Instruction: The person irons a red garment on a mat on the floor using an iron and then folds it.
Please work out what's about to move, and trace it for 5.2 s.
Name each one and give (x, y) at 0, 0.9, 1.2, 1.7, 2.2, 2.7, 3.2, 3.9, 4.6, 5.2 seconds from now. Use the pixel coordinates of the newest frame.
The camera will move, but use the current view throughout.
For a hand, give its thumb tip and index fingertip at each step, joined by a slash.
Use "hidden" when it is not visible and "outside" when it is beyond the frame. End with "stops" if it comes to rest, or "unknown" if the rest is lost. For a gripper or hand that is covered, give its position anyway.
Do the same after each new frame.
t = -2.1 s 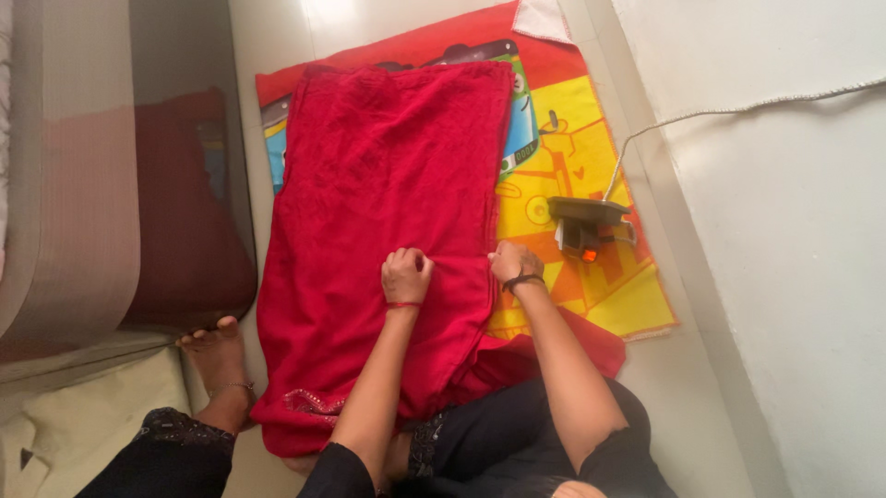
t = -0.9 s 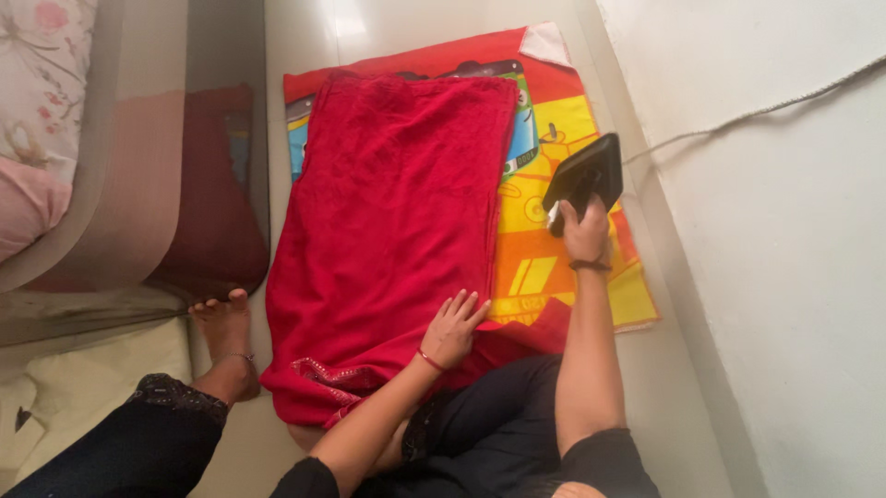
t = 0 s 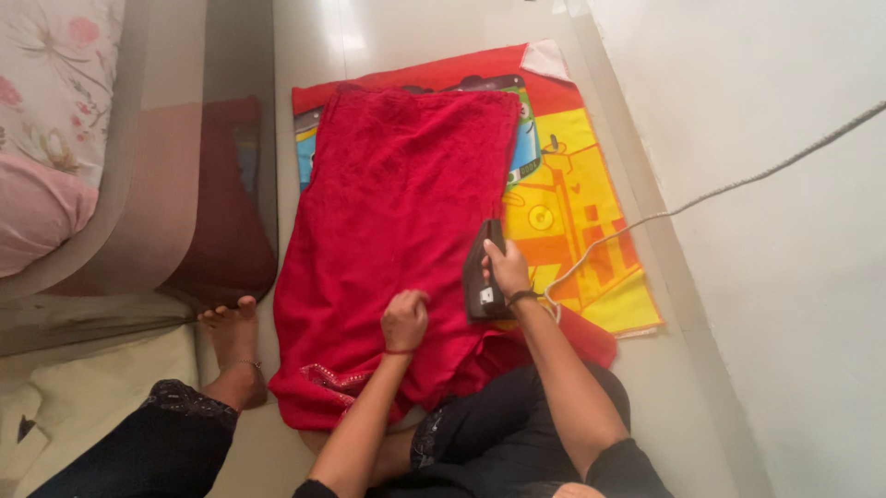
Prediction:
black corded iron: (486, 273) (519, 256) (521, 255) (518, 258) (521, 251) (521, 251) (520, 265) (513, 204) (504, 274) (493, 248)
red garment: (399, 253) (406, 244) (405, 244) (408, 244) (408, 244) (408, 244) (411, 251) stops
left hand: (421, 302)/(427, 303) (440, 288)/(436, 286) (437, 288)/(432, 287) (439, 294)/(438, 287) (474, 342)/(486, 332) (487, 343)/(496, 318) (482, 326)/(483, 321) (451, 279)/(437, 249) (448, 275)/(434, 246) (470, 196)/(466, 180)
right hand: (487, 243)/(489, 249) (519, 228)/(521, 234) (522, 227)/(525, 235) (520, 230)/(524, 237) (525, 220)/(530, 231) (523, 221)/(530, 230) (521, 236)/(528, 243) (515, 171)/(525, 177) (500, 246)/(509, 251) (486, 219)/(497, 228)

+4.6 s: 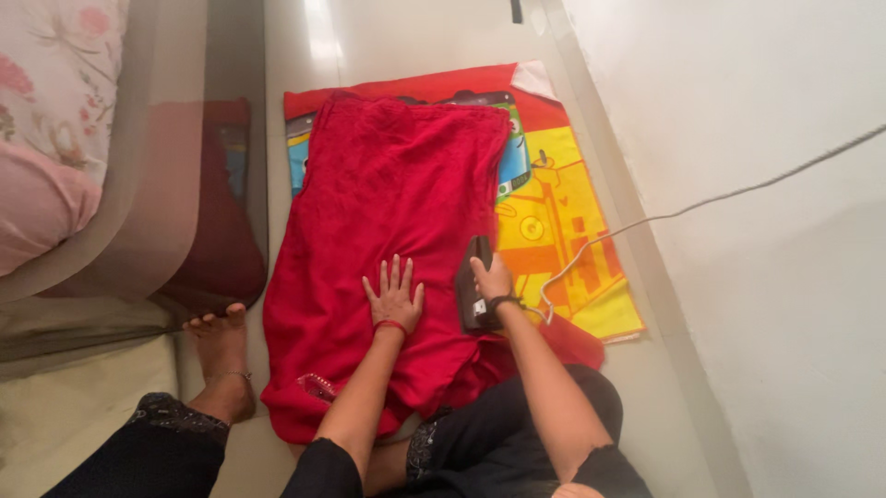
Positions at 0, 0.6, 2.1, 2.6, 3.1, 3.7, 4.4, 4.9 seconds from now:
black corded iron: (476, 286) (467, 260) (471, 254) (479, 258) (488, 221) (505, 154) (480, 254) (490, 216)
red garment: (390, 263) (390, 263) (385, 244) (401, 260) stops
left hand: (421, 288)/(407, 259) (443, 210)/(440, 195) (502, 177)/(495, 181) (405, 225)/(389, 198) (405, 218)/(390, 192) (404, 213)/(386, 187) (428, 237)/(413, 214) (432, 257)/(422, 232)
right hand: (473, 259)/(481, 264) (460, 233)/(471, 242) (464, 221)/(475, 228) (480, 225)/(486, 234) (490, 186)/(496, 196) (510, 115)/(513, 125) (480, 220)/(486, 229) (492, 180)/(496, 188)

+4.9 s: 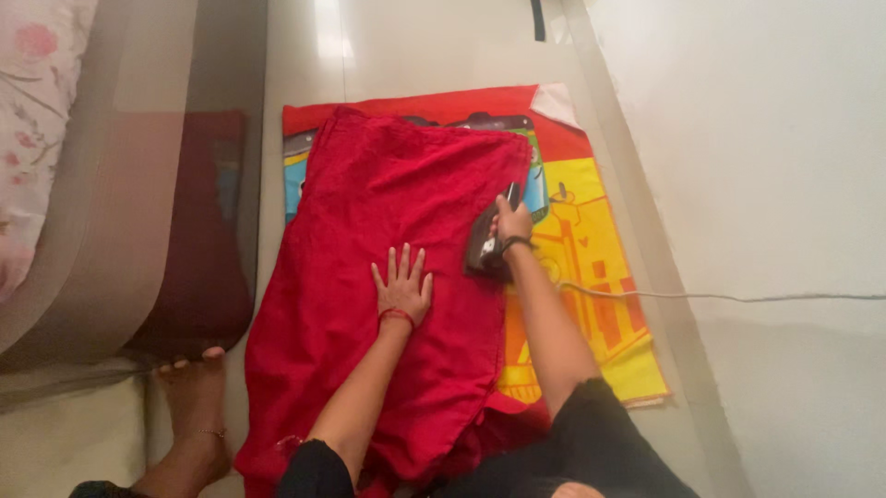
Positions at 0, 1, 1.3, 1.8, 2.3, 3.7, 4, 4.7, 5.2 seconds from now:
black corded iron: (494, 235) (501, 250) (494, 322) (482, 232) (503, 151) (485, 146) (489, 145) (491, 327) (498, 212)
left hand: (430, 279)/(421, 250) (424, 276)/(415, 244) (418, 289)/(413, 261) (417, 294)/(409, 266) (415, 298)/(406, 266) (417, 284)/(386, 252) (418, 289)/(395, 254) (400, 300)/(391, 285) (454, 332)/(449, 305)
right hand: (499, 197)/(502, 206) (500, 206)/(505, 217) (496, 284)/(501, 291) (484, 191)/(488, 203) (503, 107)/(505, 121) (459, 118)/(490, 120) (462, 118)/(494, 122) (455, 312)/(482, 306) (469, 182)/(496, 192)

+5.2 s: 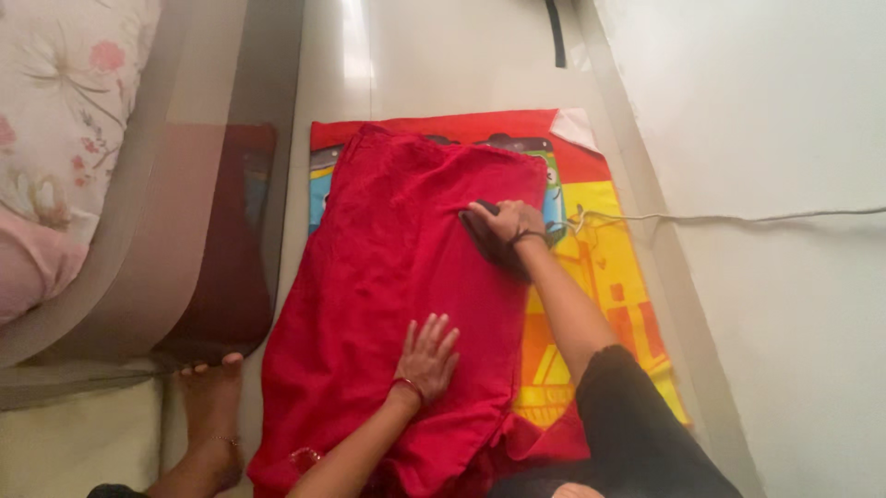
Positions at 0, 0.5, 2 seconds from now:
black corded iron: (498, 235) (509, 176) (633, 264)
red garment: (410, 304) (410, 304) (427, 314)
left hand: (452, 351)/(448, 324) (458, 360)/(454, 335) (546, 355)/(543, 341)
right hand: (471, 206)/(497, 217) (487, 146)/(516, 159) (654, 234)/(645, 253)

